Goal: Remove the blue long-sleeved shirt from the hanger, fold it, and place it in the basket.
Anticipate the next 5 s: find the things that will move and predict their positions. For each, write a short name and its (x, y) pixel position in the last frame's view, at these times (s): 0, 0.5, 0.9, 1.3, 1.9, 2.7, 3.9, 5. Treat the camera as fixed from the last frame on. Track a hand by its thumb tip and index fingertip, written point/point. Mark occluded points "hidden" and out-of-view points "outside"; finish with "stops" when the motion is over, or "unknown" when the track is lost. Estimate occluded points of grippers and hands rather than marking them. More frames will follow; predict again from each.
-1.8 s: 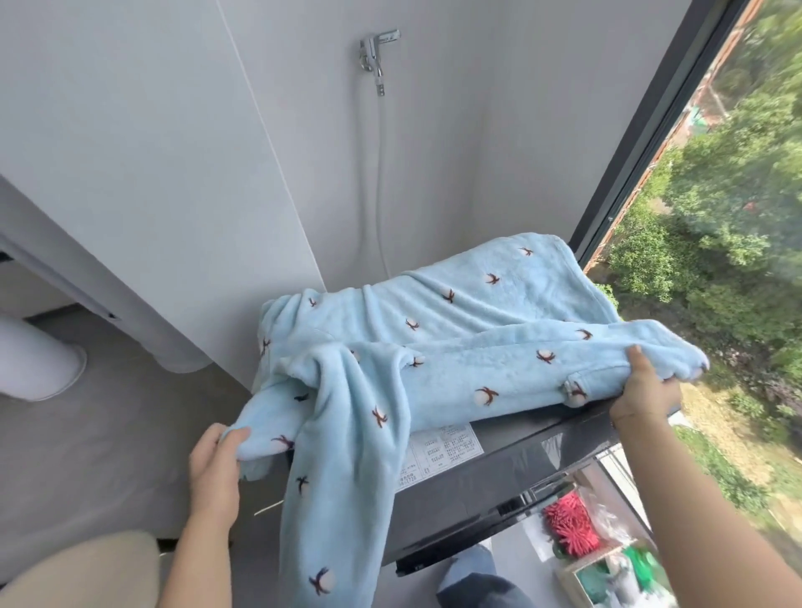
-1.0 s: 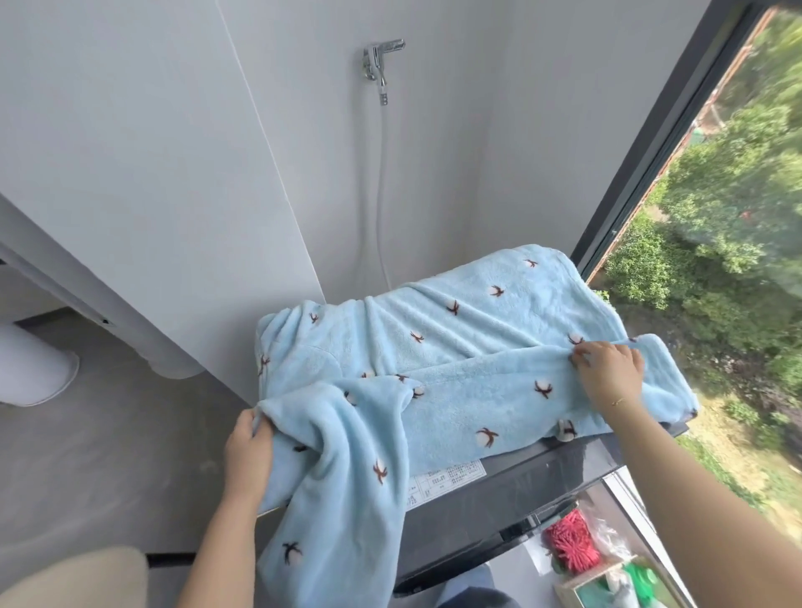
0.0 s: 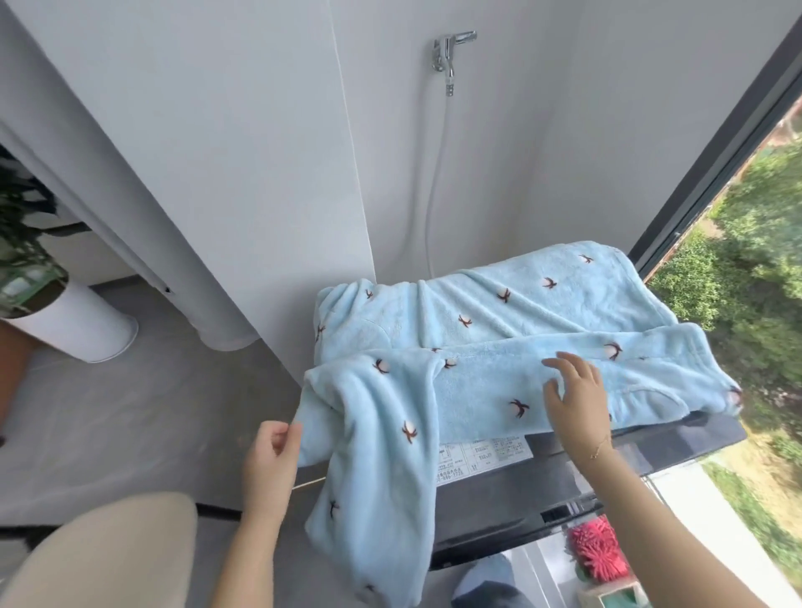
light blue fleece shirt: (489, 357) (470, 374) (469, 380) (496, 359) (499, 348) (496, 350) (504, 352) (496, 351)
left hand: (298, 427)/(295, 438) (362, 474)/(370, 479) (394, 369)/(417, 370) (424, 290)/(455, 287) (400, 355)/(396, 352) (371, 290)/(398, 307) (319, 395)/(330, 408) (330, 361)/(327, 357)
right hand: (550, 382)/(545, 366) (474, 539)/(459, 541) (466, 595)/(447, 507) (518, 374)/(494, 360) (600, 355)/(617, 372) (565, 213)/(536, 206) (633, 370)/(690, 365) (408, 369)/(396, 358)

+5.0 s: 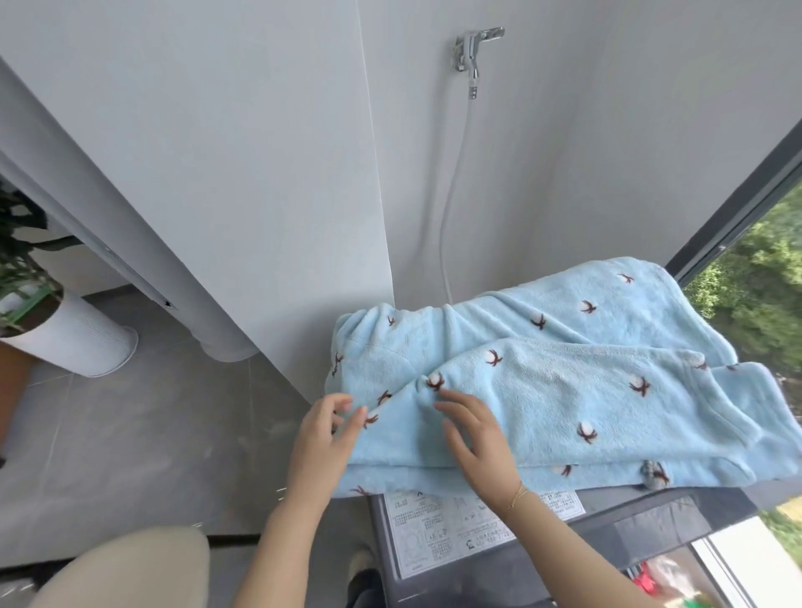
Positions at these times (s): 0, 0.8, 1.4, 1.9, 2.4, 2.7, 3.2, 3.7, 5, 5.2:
light blue fleece shirt: (539, 389) (517, 379) (526, 379) (536, 342) (553, 398) (556, 400) (524, 398) (467, 383) (473, 408) (502, 399)
left hand: (361, 410)/(357, 405) (416, 285)/(421, 289) (412, 328)/(406, 331) (396, 254)/(396, 247) (427, 392)/(410, 381) (413, 404)/(401, 389) (342, 372)/(338, 327) (337, 363)/(346, 351) (360, 361)/(339, 361) (361, 373)/(355, 378)
right hand: (448, 418)/(433, 403) (543, 273)/(517, 273) (572, 280)/(558, 276) (654, 307)/(645, 298) (653, 398)/(649, 375) (661, 398)/(644, 394) (478, 292)/(476, 311) (466, 261)/(449, 262) (727, 396)/(706, 351) (661, 383)/(652, 364)

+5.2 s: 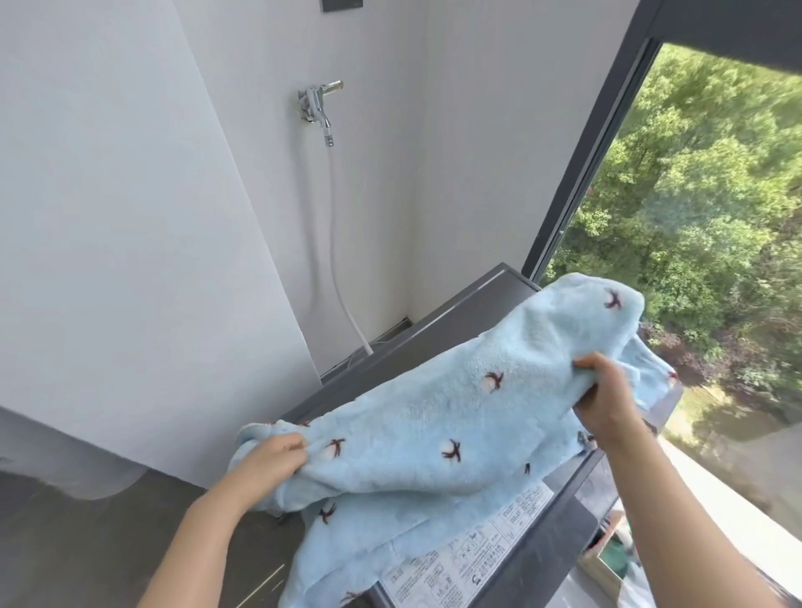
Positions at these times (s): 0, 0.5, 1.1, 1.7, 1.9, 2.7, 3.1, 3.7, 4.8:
light blue fleece shirt: (457, 426) (449, 428) (468, 421) (490, 415) (487, 418) (515, 398) (545, 396) (467, 439) (431, 459)
left hand: (307, 456)/(303, 465) (372, 421)/(368, 386) (487, 420)/(467, 400) (552, 400)/(531, 368) (555, 399)/(532, 370) (551, 379)/(539, 352) (454, 361)/(456, 345) (433, 415)/(416, 413) (394, 416)/(381, 388)
right hand: (570, 361)/(557, 347) (566, 370)/(565, 363) (612, 415)/(597, 420) (606, 350)/(599, 354) (575, 354)/(581, 360) (637, 282)/(650, 269) (601, 293)/(608, 299) (535, 482)/(485, 482) (444, 419)/(435, 380)

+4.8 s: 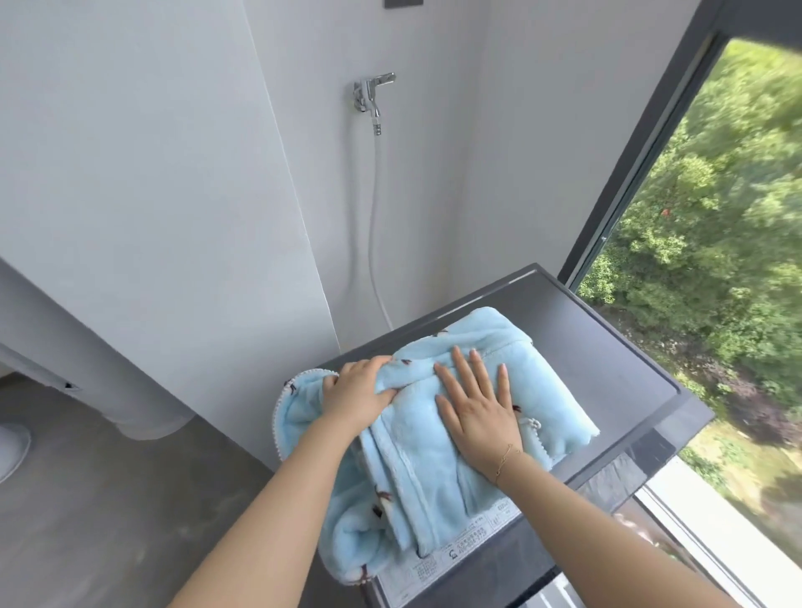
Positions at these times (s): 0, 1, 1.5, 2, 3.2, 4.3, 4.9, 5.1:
light blue fleece shirt: (426, 432) (415, 431) (421, 449) (446, 420) (427, 450) (430, 475) (425, 488) (425, 481)
left hand: (397, 386)/(390, 360) (393, 403)/(376, 411) (396, 389)/(394, 403) (356, 296)/(373, 302) (379, 371)/(388, 373) (334, 394)/(339, 421) (332, 442)/(310, 484) (310, 401)/(349, 438)
right hand: (442, 394)/(441, 358) (402, 503)/(437, 439) (486, 440)/(484, 414) (566, 393)/(549, 395) (491, 377)/(501, 394) (519, 444)/(516, 476) (531, 500)/(529, 540) (540, 472)/(525, 497)

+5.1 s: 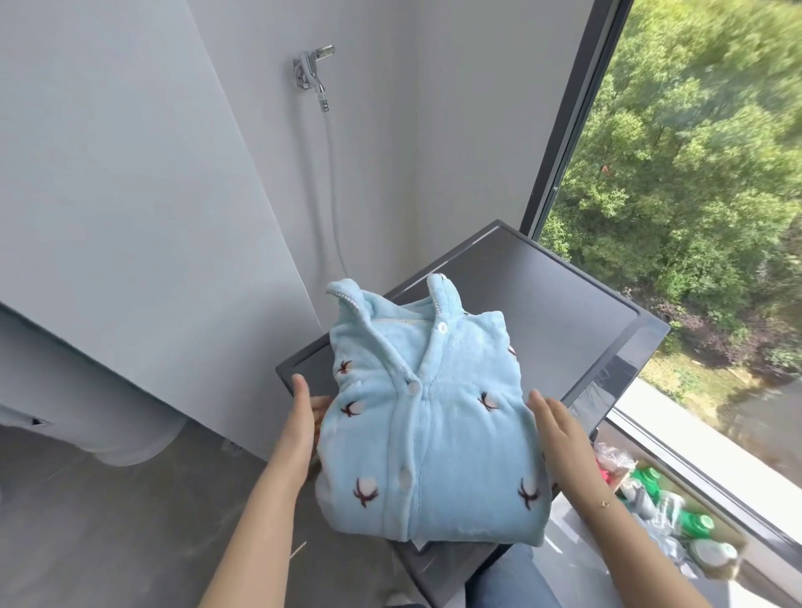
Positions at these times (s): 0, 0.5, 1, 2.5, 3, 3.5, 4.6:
light blue fleece shirt: (429, 424) (433, 400) (428, 390) (435, 394) (431, 405) (431, 407) (438, 402)
left hand: (306, 373)/(350, 403) (379, 307)/(374, 316) (387, 267)/(344, 263) (390, 319)/(388, 310) (374, 329)/(376, 345) (373, 301)/(381, 318) (377, 313)/(375, 318)
right hand: (530, 392)/(520, 417) (502, 320)/(501, 348) (444, 271)/(467, 285) (469, 319)/(474, 314) (498, 339)/(496, 351) (486, 321)/(482, 347) (506, 323)/(512, 324)

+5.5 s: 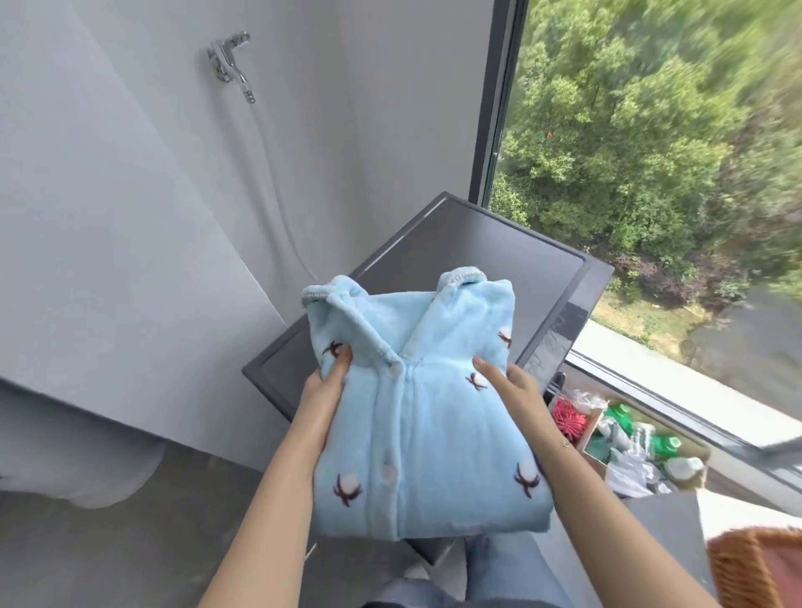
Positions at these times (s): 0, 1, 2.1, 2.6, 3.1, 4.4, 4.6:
light blue fleece shirt: (420, 414) outside outside outside outside outside outside
left hand: (355, 341)/(366, 357) outside outside/(796, 602) outside outside outside outside
right hand: (474, 361)/(466, 374) outside outside outside outside outside outside

